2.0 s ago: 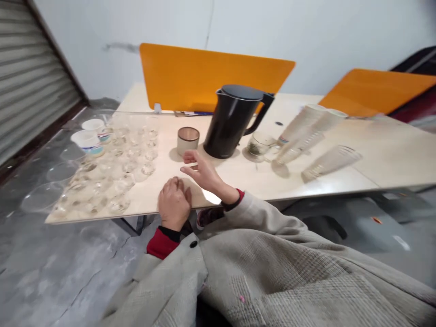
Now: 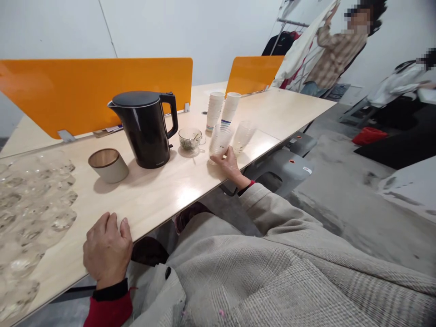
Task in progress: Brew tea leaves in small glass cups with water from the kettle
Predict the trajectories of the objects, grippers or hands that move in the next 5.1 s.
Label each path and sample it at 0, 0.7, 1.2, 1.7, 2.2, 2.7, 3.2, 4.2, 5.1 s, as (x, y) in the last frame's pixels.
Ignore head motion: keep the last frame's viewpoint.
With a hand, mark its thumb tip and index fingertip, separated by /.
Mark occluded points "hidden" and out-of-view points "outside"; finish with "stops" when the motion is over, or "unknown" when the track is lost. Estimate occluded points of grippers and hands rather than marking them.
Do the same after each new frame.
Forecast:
beige ceramic tea canister: (109, 167) (109, 167) (109, 167) (109, 167) (109, 167) (109, 167) (109, 167) (116, 165) (139, 207)
round wooden lid: (104, 158) (104, 158) (104, 158) (104, 158) (104, 158) (104, 158) (104, 158) (122, 145) (135, 197)
clear plastic cup: hidden (221, 136) (223, 137) (234, 113) (123, 189) (114, 202) (111, 198) stops
stack of clear plastic cups: (221, 141) (214, 150) stops
left hand: (123, 218)/(118, 214) (125, 222)/(119, 216) (125, 223)/(121, 216) (126, 223)/(121, 216) (123, 224)/(121, 219) (124, 224)/(123, 220) (124, 223)/(121, 218) (120, 225)/(119, 218) (115, 227)/(114, 217)
right hand: (210, 156)/(221, 149) (220, 138)/(217, 140) (223, 141)/(224, 139) (228, 115)/(228, 119) (126, 188)/(132, 194) (117, 197)/(118, 201) (107, 166)/(110, 151) (104, 166)/(102, 139) (151, 167)/(144, 165)

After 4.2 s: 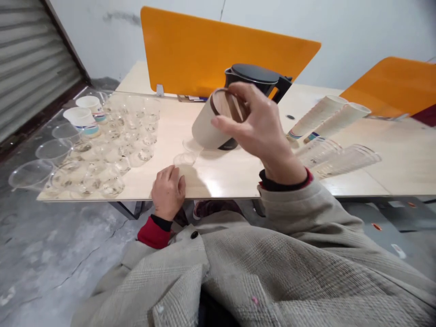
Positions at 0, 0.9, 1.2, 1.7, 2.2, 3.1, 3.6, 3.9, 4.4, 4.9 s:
beige ceramic tea canister: (213, 124) (199, 171) (199, 171) (199, 171) (192, 172) (194, 170) (194, 170) (195, 170) stops
round wooden lid: (229, 106) (201, 161) (201, 161) (201, 161) (195, 164) (234, 163) (238, 163) stops
long golden spoon: (276, 138) (276, 138) (276, 138) (276, 138) (276, 138) (276, 138) (278, 135) (273, 136) (293, 121) (230, 155)
left hand: (181, 176)/(181, 170) (177, 175)/(178, 167) (178, 176)/(178, 168) (194, 181)/(181, 158) (199, 183)/(184, 155) (201, 182)/(184, 157) (201, 181)/(184, 156) (201, 182)/(184, 156) (201, 181)/(184, 156) (205, 184)/(185, 157)
right hand: (212, 118)/(220, 93) (226, 141)/(217, 137) (217, 141)/(211, 135) (224, 145)/(217, 139) (182, 177)/(196, 145) (224, 165)/(234, 153) (275, 131)/(279, 125) (282, 128)/(274, 130) (327, 118)/(309, 122) (264, 159)/(252, 158)

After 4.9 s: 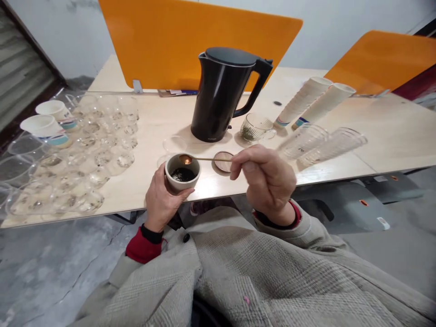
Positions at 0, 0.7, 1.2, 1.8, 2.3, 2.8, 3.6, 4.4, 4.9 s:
round wooden lid: (223, 162) (223, 162) (223, 162) (223, 162) (223, 162) (223, 162) (223, 162) (220, 160) (185, 167)
long golden spoon: (208, 159) (189, 170) (189, 170) (200, 154) (203, 125) (210, 125) (258, 125) (264, 126) (264, 126)
right hand: (243, 162)/(229, 162) (200, 172)/(192, 176) (201, 169)/(194, 171) (230, 141)/(222, 147) (230, 122)/(219, 126) (243, 120)/(231, 123) (265, 122)/(263, 117) (214, 163)/(221, 147) (173, 183)/(170, 149)

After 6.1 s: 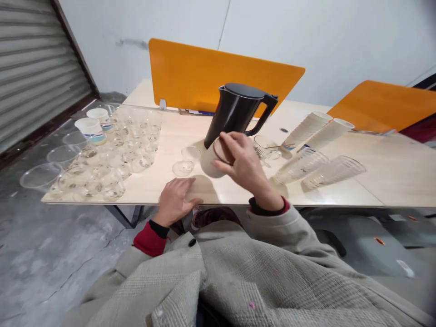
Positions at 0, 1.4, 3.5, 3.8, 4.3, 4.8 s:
black electric kettle: (234, 114) (234, 114) (236, 131) (251, 150) (259, 160) (252, 161)
beige ceramic tea canister: (213, 159) (187, 136) stops
round wooden lid: (223, 150) (188, 125) stops
left hand: (201, 200)/(195, 180) (202, 203)/(199, 188) (204, 193)/(200, 182) (237, 183)/(216, 154) (259, 196)/(230, 162) (262, 192)/(234, 167)
right hand: (212, 161)/(215, 133) (181, 132)/(186, 118) (276, 120)/(265, 123) (306, 144)/(302, 154) (313, 140)/(317, 150) (291, 121)/(302, 130)

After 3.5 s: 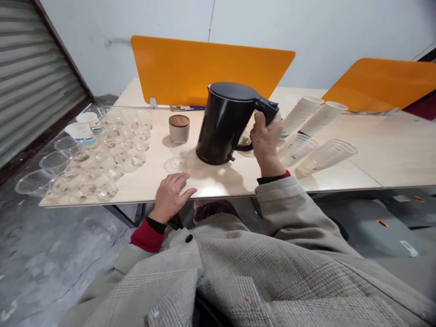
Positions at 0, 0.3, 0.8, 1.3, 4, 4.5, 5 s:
black electric kettle: (224, 124) (238, 142) (244, 151) (236, 153) hidden hidden (223, 110)
left hand: (195, 188)/(192, 177) (225, 175)/(205, 148) (244, 186)/(218, 155) (244, 182)/(221, 160) (174, 173)/(172, 164) stops
right hand: (258, 109)/(251, 114) (284, 131)/(285, 142) (287, 127)/(295, 136) (266, 110)/(278, 118) unknown

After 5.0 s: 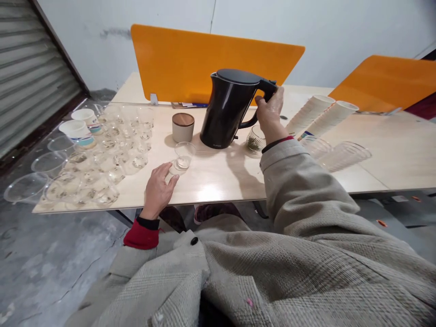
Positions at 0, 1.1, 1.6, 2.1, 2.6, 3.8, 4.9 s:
left hand: (176, 175)/(173, 164) (183, 174)/(174, 153) (178, 171)/(170, 159) stops
right hand: (259, 90)/(264, 84) (186, 172)/(193, 152) (187, 176)/(200, 158) (195, 173)/(198, 159) stops

